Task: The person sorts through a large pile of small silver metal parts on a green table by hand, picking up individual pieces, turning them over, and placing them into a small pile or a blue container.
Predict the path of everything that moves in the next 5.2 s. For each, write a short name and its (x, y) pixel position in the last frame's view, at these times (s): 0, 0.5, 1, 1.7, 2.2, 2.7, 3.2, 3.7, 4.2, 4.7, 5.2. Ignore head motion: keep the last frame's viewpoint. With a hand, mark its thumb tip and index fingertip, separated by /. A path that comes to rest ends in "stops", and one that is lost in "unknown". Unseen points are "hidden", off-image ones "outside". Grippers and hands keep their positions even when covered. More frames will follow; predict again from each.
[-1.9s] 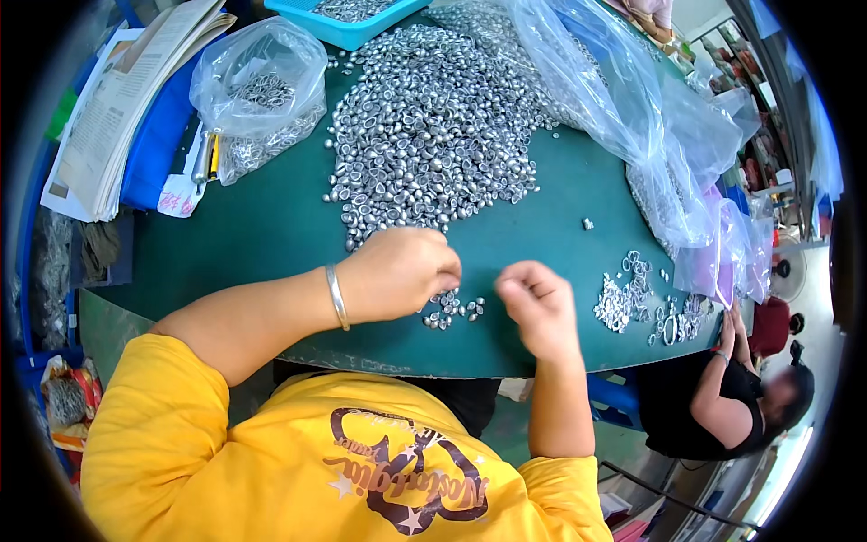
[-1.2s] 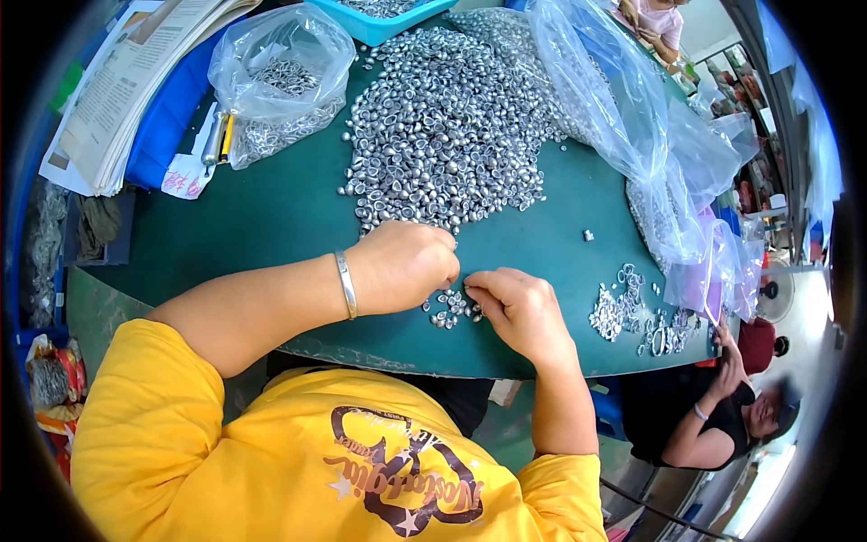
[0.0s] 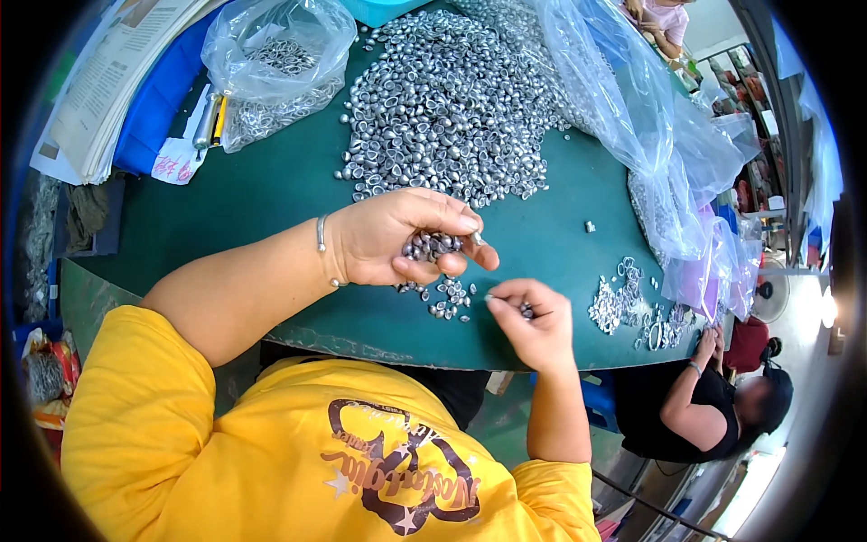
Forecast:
handful of small silver metal parts: (431, 247) hidden hidden hidden hidden (540, 255) (695, 230) hidden hidden hidden hidden
left hand: (472, 225)/(479, 234) (448, 276)/(445, 277) (484, 229)/(482, 238) (469, 265)/(468, 267) (543, 221)/(535, 240) (505, 244)/(560, 205) (403, 180)/(419, 177) (403, 186)/(422, 184) (420, 320)/(442, 315) (419, 298)/(440, 286) (427, 305)/(449, 294)
right hand: (493, 305)/(496, 295) (485, 292)/(483, 285) (467, 285)/(468, 276) (475, 294)/(475, 286) (507, 220)/(498, 201) (562, 228)/(554, 234) (718, 231)/(713, 220) (713, 220)/(714, 210) unknown

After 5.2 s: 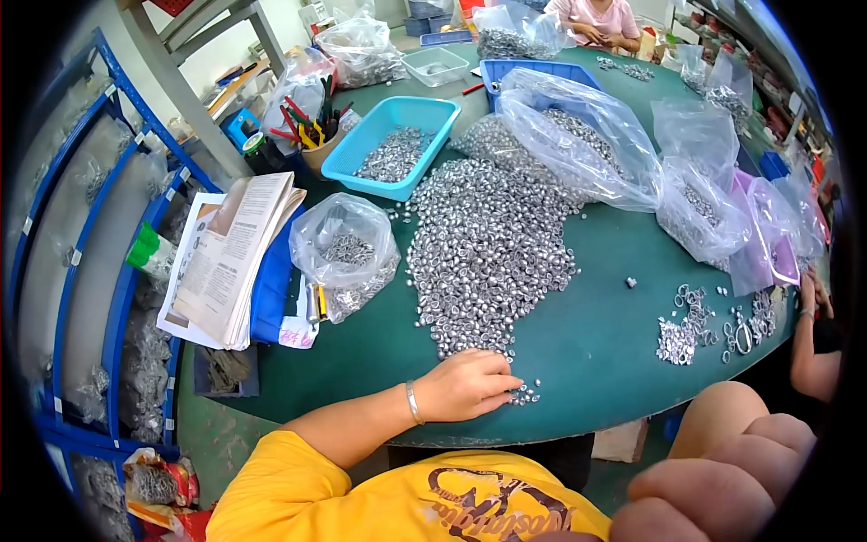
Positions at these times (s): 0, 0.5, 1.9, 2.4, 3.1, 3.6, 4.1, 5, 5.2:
small silver metal cap: hidden hidden hidden hidden hidden (530, 387) (503, 333) hidden hidden
left hand: (506, 397)/(519, 383) (502, 389)/(514, 381) (478, 363)/(484, 347) (490, 377)/(498, 366) (500, 379)/(501, 374) (518, 391)/(521, 378) (490, 336)/(502, 326) (480, 337)/(481, 330) (478, 367)/(468, 346)
right hand: (688, 466)/(690, 446) (676, 422)/(675, 403) (535, 371)/(528, 358) (559, 368)/(555, 358) (558, 378)/(557, 366) (536, 382)/(539, 373) (553, 352)/(549, 345) (636, 155)/(630, 145) (539, 344)/(521, 324)

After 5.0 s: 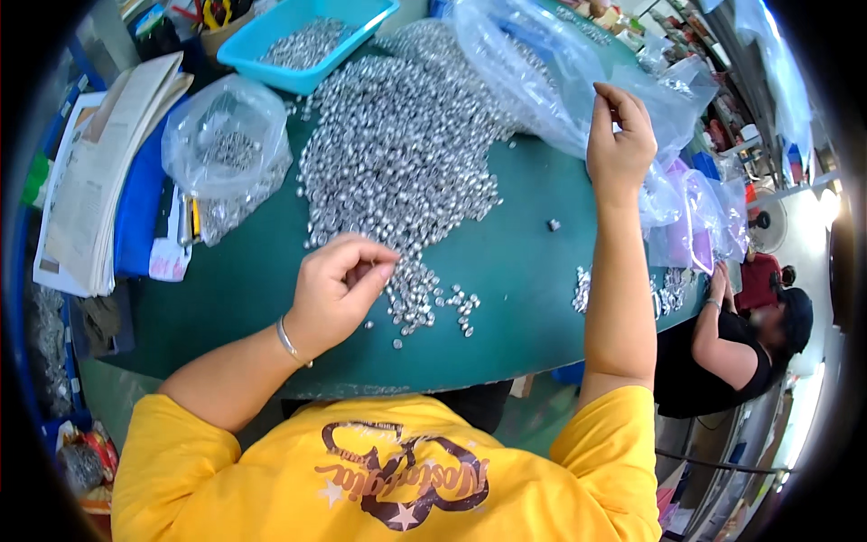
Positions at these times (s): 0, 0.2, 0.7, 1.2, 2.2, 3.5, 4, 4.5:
left hand: (384, 270)/(386, 261) (381, 304)/(369, 279) (389, 314)/(389, 304) (364, 269)/(366, 258) (379, 271)/(372, 262) (377, 250)/(391, 240) (382, 264)/(394, 249) (397, 264)/(397, 259)
right hand: (602, 104)/(599, 92) (453, 282)/(434, 258) (451, 319)/(443, 301) (423, 288)/(415, 273) (429, 235)/(421, 229) (429, 252)/(426, 230) (426, 250)/(421, 231) (415, 259)/(406, 250)

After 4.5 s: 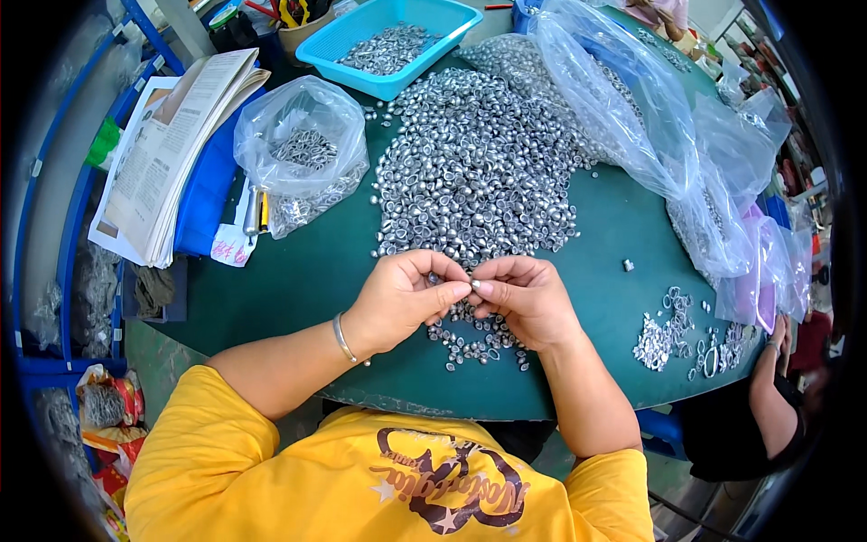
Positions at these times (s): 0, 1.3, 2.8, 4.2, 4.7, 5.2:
left hand: (464, 286)/(464, 281) (426, 141)/(440, 129) (451, 304)/(457, 293) (457, 314)/(463, 302) (460, 348)/(461, 335) (471, 357)/(480, 339)
right hand: (483, 283)/(476, 272) (497, 257)/(497, 246) (551, 237)/(549, 225) (628, 183)/(623, 161) (530, 350)/(520, 328) (501, 354)/(500, 347)

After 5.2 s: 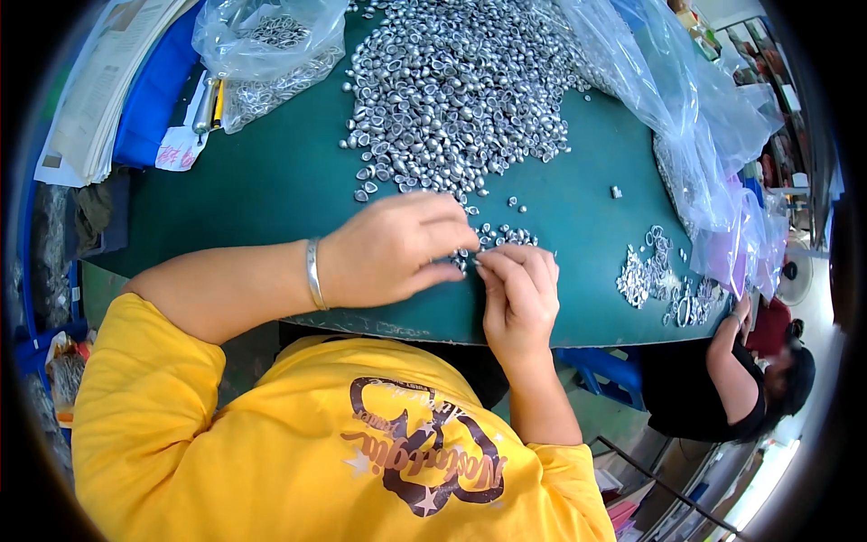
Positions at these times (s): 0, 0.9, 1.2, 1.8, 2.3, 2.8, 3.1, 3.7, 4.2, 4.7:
small silver metal cap: hidden hidden (467, 173) (457, 194) hidden hidden hidden hidden hidden hidden
left hand: (453, 269)/(466, 247) (414, 143)/(424, 137) (428, 161)/(437, 155) (438, 192)/(447, 177) (418, 164)/(417, 152) (355, 126)/(358, 115) (399, 161)/(400, 151) (426, 170)/(437, 156) (421, 148)/(416, 137) (407, 157)/(413, 140)
right hand: (485, 269)/(486, 260) (476, 166)/(466, 150) (477, 164)/(461, 154) (466, 179)/(460, 165) (469, 173)/(465, 161) (473, 159)/(471, 151) (468, 162)/(466, 148) (457, 167)/(457, 159) (465, 161)/(467, 151) (457, 194)/(443, 176)

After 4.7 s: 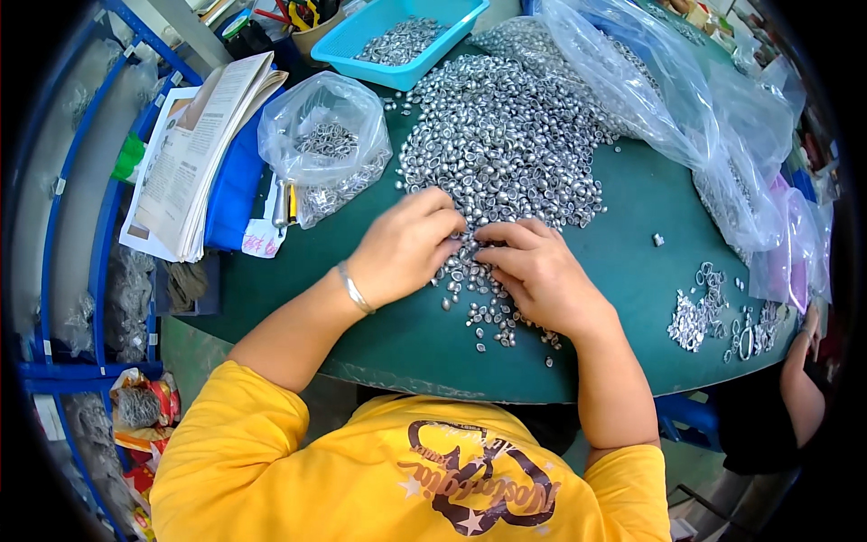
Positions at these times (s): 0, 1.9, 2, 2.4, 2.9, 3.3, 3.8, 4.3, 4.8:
small silver metal piece: hidden hidden (520, 268) (523, 277) (535, 288) hidden hidden hidden hidden
left hand: (456, 243)/(458, 229) (511, 262)/(522, 256) (513, 271)/(524, 266) (508, 270)/(529, 252) (508, 276)/(525, 253) (508, 329)/(529, 310) (510, 325)/(524, 314) stops

